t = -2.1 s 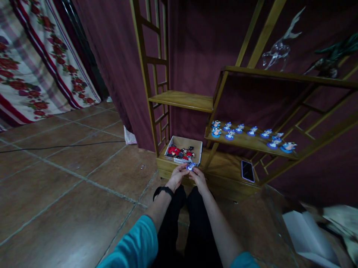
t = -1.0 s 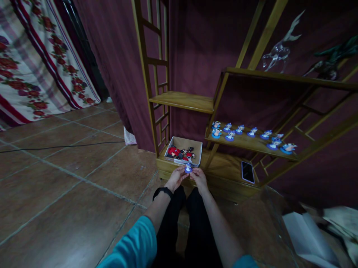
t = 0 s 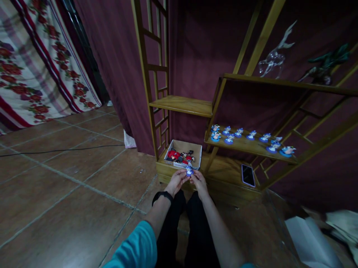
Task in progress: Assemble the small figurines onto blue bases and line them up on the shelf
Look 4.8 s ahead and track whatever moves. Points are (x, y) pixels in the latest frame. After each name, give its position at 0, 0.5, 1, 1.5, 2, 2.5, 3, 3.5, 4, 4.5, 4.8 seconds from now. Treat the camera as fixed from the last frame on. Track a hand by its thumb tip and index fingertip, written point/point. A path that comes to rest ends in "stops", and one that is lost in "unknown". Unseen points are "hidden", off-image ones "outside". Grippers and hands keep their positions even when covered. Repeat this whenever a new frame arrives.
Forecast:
left hand: (186, 173)/(186, 171) (189, 175)/(189, 170) (189, 175)/(188, 172) (190, 177)/(187, 171) (188, 174)/(189, 170) (187, 173)/(187, 170) (190, 175)/(188, 170) (191, 176)/(189, 171) stops

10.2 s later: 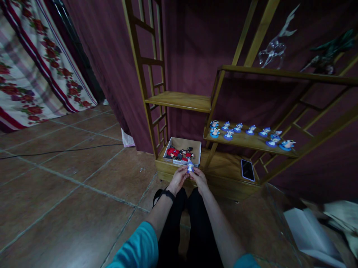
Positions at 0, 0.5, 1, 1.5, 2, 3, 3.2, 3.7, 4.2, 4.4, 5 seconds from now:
left hand: (188, 170)/(188, 168) (190, 172)/(189, 167) (190, 173)/(190, 166) (189, 179)/(191, 170) (189, 177)/(190, 169) (191, 178)/(192, 172) (192, 175)/(192, 170) (191, 175)/(191, 169) (190, 174)/(189, 168) (189, 173)/(189, 169) (185, 169)/(187, 169)

